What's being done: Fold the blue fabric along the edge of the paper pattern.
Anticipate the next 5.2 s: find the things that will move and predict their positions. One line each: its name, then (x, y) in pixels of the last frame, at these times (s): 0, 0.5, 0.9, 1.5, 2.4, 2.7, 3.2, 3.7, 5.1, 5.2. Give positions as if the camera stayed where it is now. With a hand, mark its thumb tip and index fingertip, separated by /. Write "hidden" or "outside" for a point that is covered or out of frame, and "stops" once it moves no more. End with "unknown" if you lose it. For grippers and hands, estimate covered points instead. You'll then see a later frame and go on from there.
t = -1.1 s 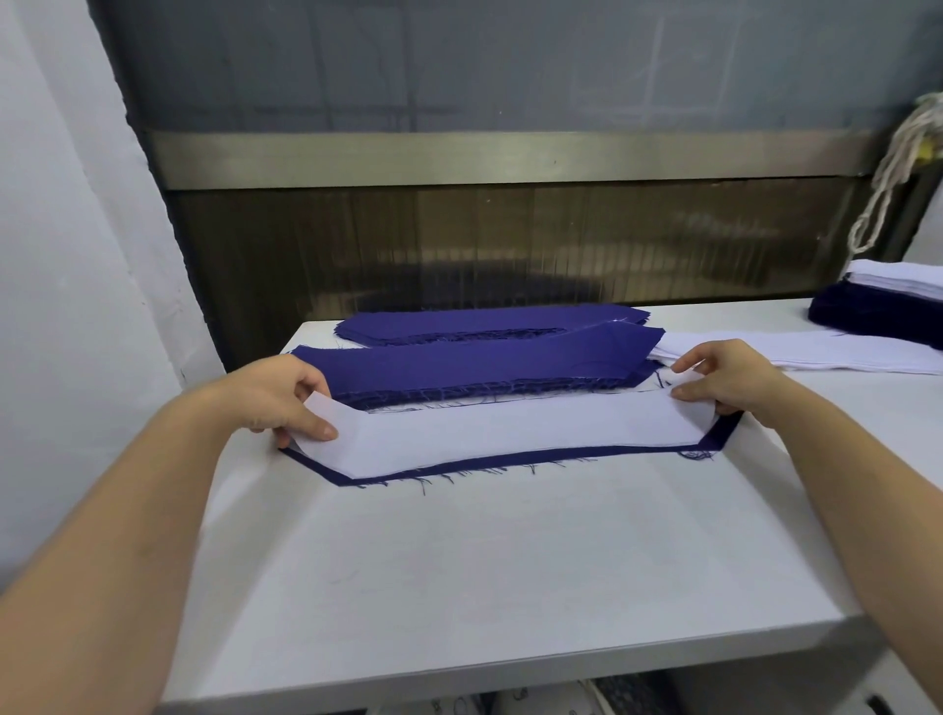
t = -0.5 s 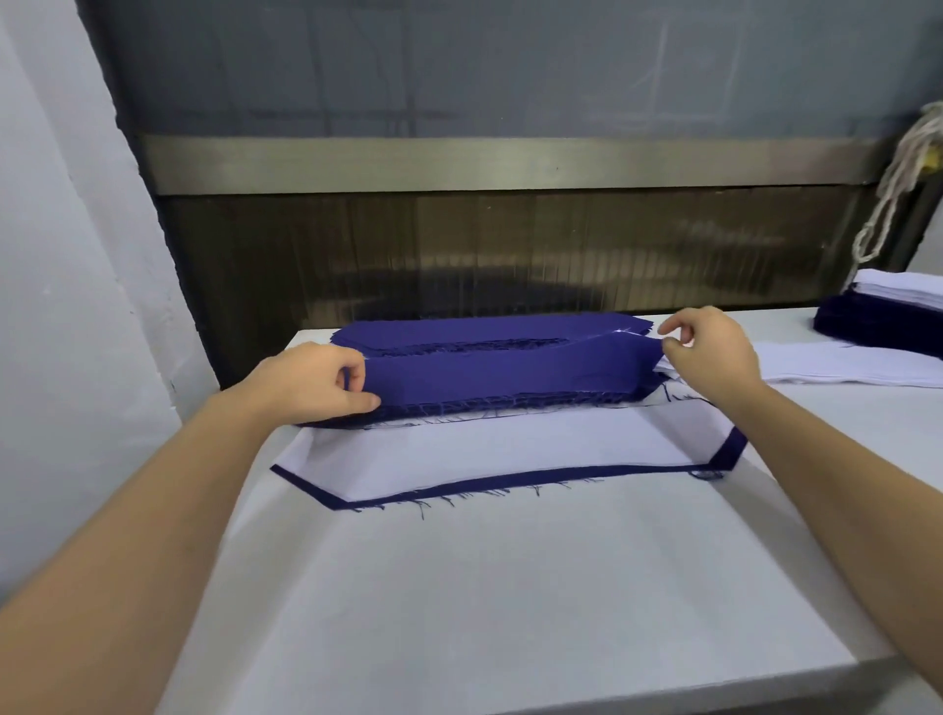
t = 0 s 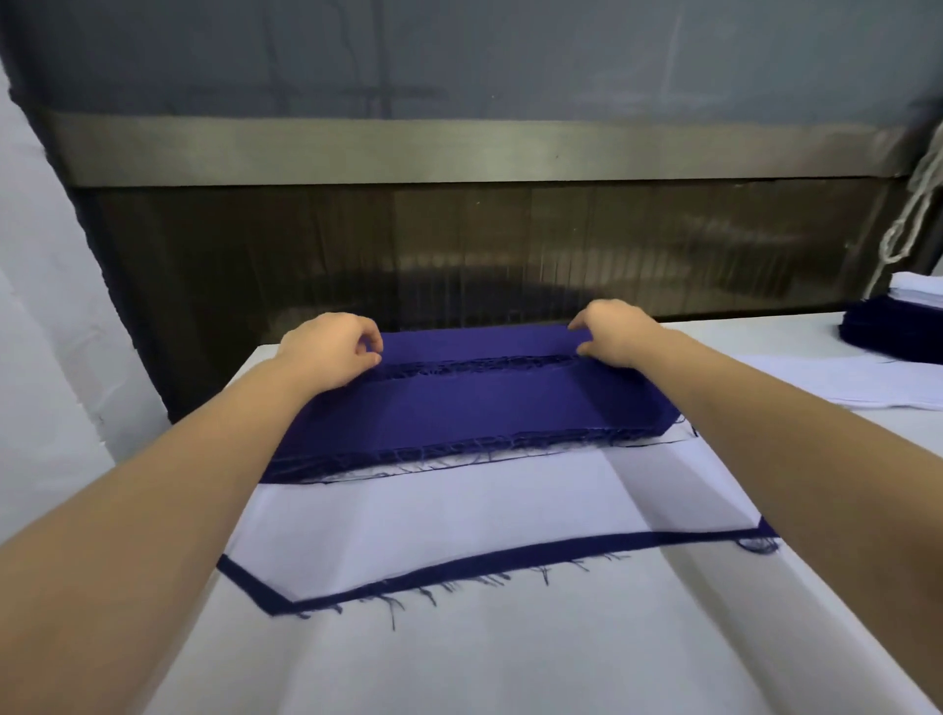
blue fabric collar piece: (474, 345) (483, 339) (488, 333) (500, 333) (493, 356) (519, 421) (512, 494) (517, 531) stops
left hand: (380, 353)/(380, 349) (404, 364)/(408, 354) (401, 345)/(402, 345) (385, 345)/(400, 338) (323, 372)/(327, 364) (310, 423)/(325, 421) (267, 465)/(282, 452) (261, 538)/(287, 504) (272, 523)/(279, 484) (273, 517)/(280, 503)
right hand: (580, 343)/(570, 320) (568, 342)/(565, 345) (564, 332)/(567, 333) (627, 324)/(610, 318) (677, 348)/(674, 344) (731, 388)/(734, 386) (725, 441)/(716, 438) (751, 450)/(728, 446) (720, 452)/(743, 464) (730, 448)/(746, 457)

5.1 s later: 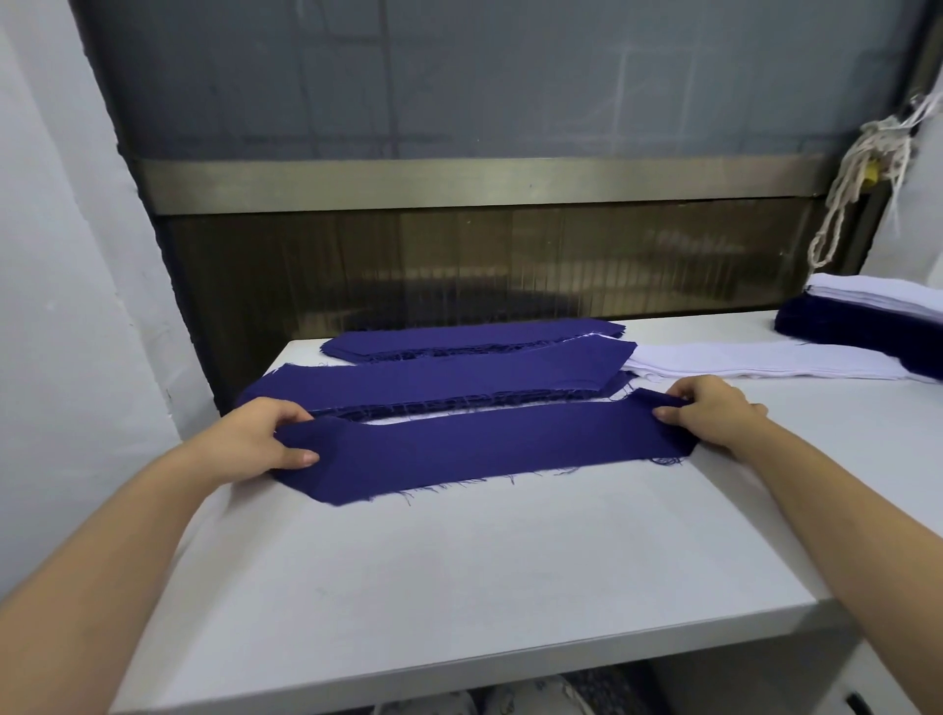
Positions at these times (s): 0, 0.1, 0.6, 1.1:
blue fabric collar piece: (486, 445) (487, 444) (482, 392) (451, 372)
left hand: (315, 456)/(318, 430) (316, 451)/(321, 441) (298, 378)/(308, 364) (270, 367)/(271, 347)
right hand: (655, 408)/(670, 415) (662, 404)/(671, 409) (664, 361)/(676, 352) (609, 333)/(623, 306)

